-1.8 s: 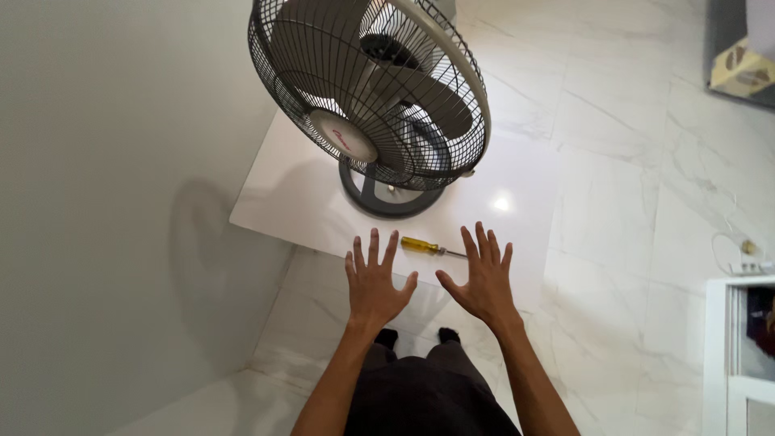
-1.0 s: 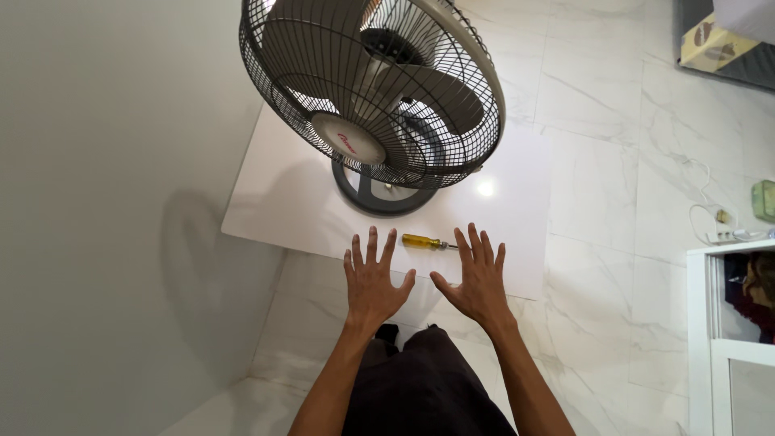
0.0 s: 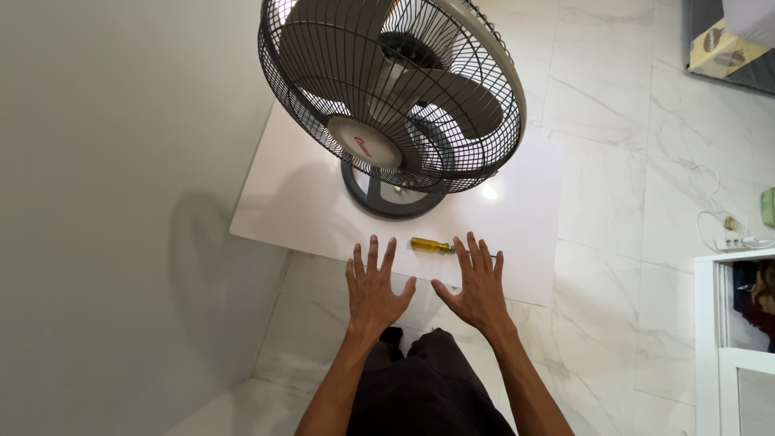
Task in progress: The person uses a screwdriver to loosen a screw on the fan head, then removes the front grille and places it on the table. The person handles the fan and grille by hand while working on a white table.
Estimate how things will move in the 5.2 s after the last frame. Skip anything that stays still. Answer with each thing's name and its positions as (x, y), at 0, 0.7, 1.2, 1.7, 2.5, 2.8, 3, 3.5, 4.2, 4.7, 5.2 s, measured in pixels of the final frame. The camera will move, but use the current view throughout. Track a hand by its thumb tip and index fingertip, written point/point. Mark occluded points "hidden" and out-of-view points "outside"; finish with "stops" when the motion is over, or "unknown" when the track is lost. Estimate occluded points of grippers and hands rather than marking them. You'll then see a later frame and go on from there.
yellow-handled screwdriver: (452, 248) (452, 248) (452, 248) (457, 249) (474, 243) (480, 243) (480, 251) stops
left hand: (412, 281)/(390, 238) (412, 286)/(391, 244) (409, 293)/(389, 255) (408, 296)/(387, 262) (430, 300)/(402, 269) (434, 299)/(406, 269) (435, 293)/(404, 264) (396, 209)/(330, 160) (384, 182)/(318, 118) (421, 166)/(390, 51) (349, 122)/(293, 26)
right hand: (433, 284)/(457, 240) (437, 288)/(460, 244) (451, 275)/(456, 255) (454, 263)/(455, 249) (464, 253)/(470, 245) (466, 251)/(475, 242) (462, 238)/(481, 217) (452, 225)/(504, 142) (441, 228)/(498, 164) (439, 226)/(476, 172) (436, 236)/(473, 181)

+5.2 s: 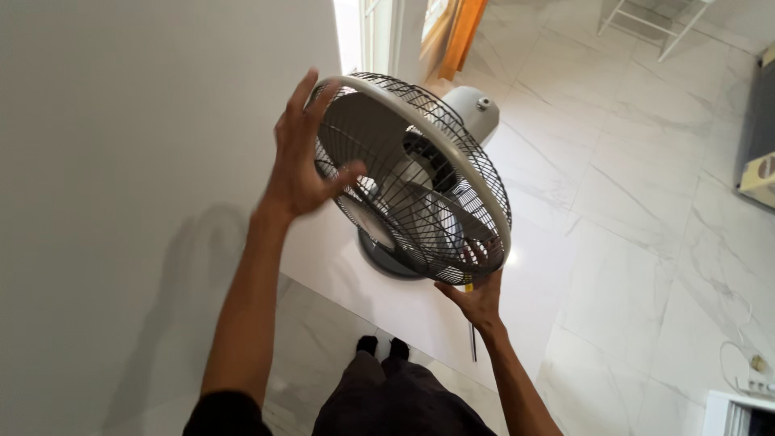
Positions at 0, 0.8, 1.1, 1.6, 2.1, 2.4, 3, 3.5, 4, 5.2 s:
grey electric table fan: (414, 177) (395, 186) (402, 187) (415, 197) (420, 190) (422, 187) (422, 192) (423, 197) (422, 200) (424, 207)
left hand: (364, 175)/(331, 87) (282, 156)/(281, 96) (263, 166)/(266, 119) (263, 191)/(277, 167) (284, 186)/(304, 174) (283, 192)/(307, 180) (294, 207)/(297, 204) (284, 211)/(297, 214) (281, 210)/(293, 218) (292, 209)/(282, 224)
right hand: (436, 285)/(481, 239) (449, 295)/(493, 221) (459, 285)/(497, 198) (438, 262)/(464, 173) (418, 219)/(438, 145) (411, 195)/(430, 132) (402, 176)/(417, 123) (403, 165)/(421, 119) (401, 164)/(423, 120) (400, 153)/(424, 124)

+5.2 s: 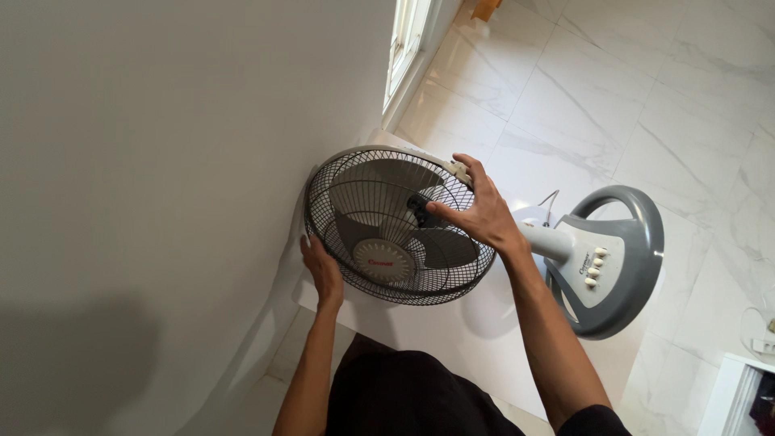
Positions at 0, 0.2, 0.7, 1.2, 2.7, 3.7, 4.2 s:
grey electric table fan: (451, 230) (448, 228) (452, 226) (452, 226) (452, 226) (452, 226) (448, 266)
yellow-handled screwdriver: (536, 352) (536, 352) (536, 352) (536, 352) (504, 361) (519, 301) (503, 263)
left hand: (312, 239)/(303, 240) (345, 234)/(306, 214) (417, 278)/(398, 242) (472, 327)/(471, 293) (486, 362)/(487, 358) (469, 278)/(466, 255) (442, 220)/(437, 205)
right hand: (428, 212)/(457, 158) (430, 216)/(462, 164) (460, 274)/(509, 229) (512, 336)/(523, 326) (518, 360)/(522, 334) (512, 316)/(512, 300) (512, 282)/(508, 262)

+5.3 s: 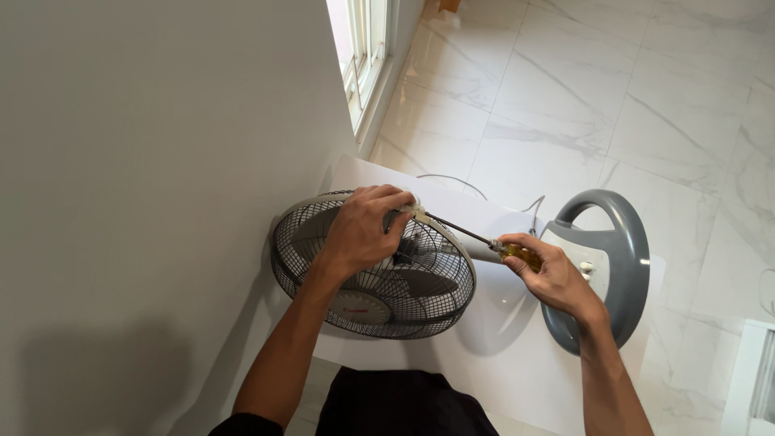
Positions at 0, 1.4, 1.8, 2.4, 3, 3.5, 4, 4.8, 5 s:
grey electric table fan: (438, 260) (432, 282) (432, 286) (443, 293) (441, 274) (441, 270) stops
yellow-handled screwdriver: (490, 243) (586, 265) (593, 271) (502, 266) (502, 261) (498, 259) stops
left hand: (410, 215)/(411, 202) (421, 236)/(407, 198) (417, 231)/(403, 199) (420, 230)/(417, 222) (419, 225)/(417, 218) (416, 221)/(419, 212) (418, 223)/(417, 217) stops
right hand: (503, 260)/(496, 243) (593, 290)/(600, 279) (595, 287)/(609, 282) (497, 286)/(523, 281) (500, 280)/(520, 270) (496, 280)/(514, 273) (510, 275)/(515, 289) (512, 267)/(511, 284) (506, 280)/(511, 276)

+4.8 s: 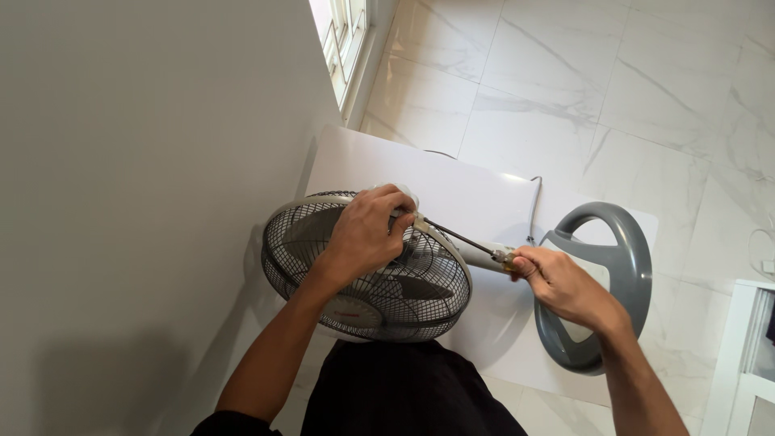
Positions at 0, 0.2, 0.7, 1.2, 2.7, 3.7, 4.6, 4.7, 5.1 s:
right hand: (511, 258)/(510, 274) (505, 270)/(509, 265) (512, 274)/(501, 266) (529, 263)/(517, 275) (520, 268)/(528, 252) (517, 276)/(520, 258) (518, 281)/(517, 263) (516, 283)/(518, 262) (518, 272)/(518, 260)

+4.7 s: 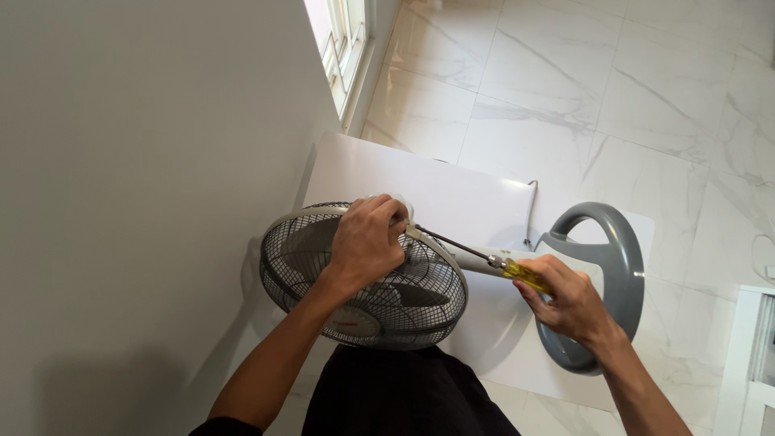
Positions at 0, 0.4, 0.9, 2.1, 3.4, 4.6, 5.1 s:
right hand: (515, 287)/(517, 266) (517, 276)/(518, 264) (512, 284)/(511, 269) (520, 270)/(520, 257) (523, 289)/(512, 265) (521, 280)/(514, 258) (520, 280)/(522, 259)

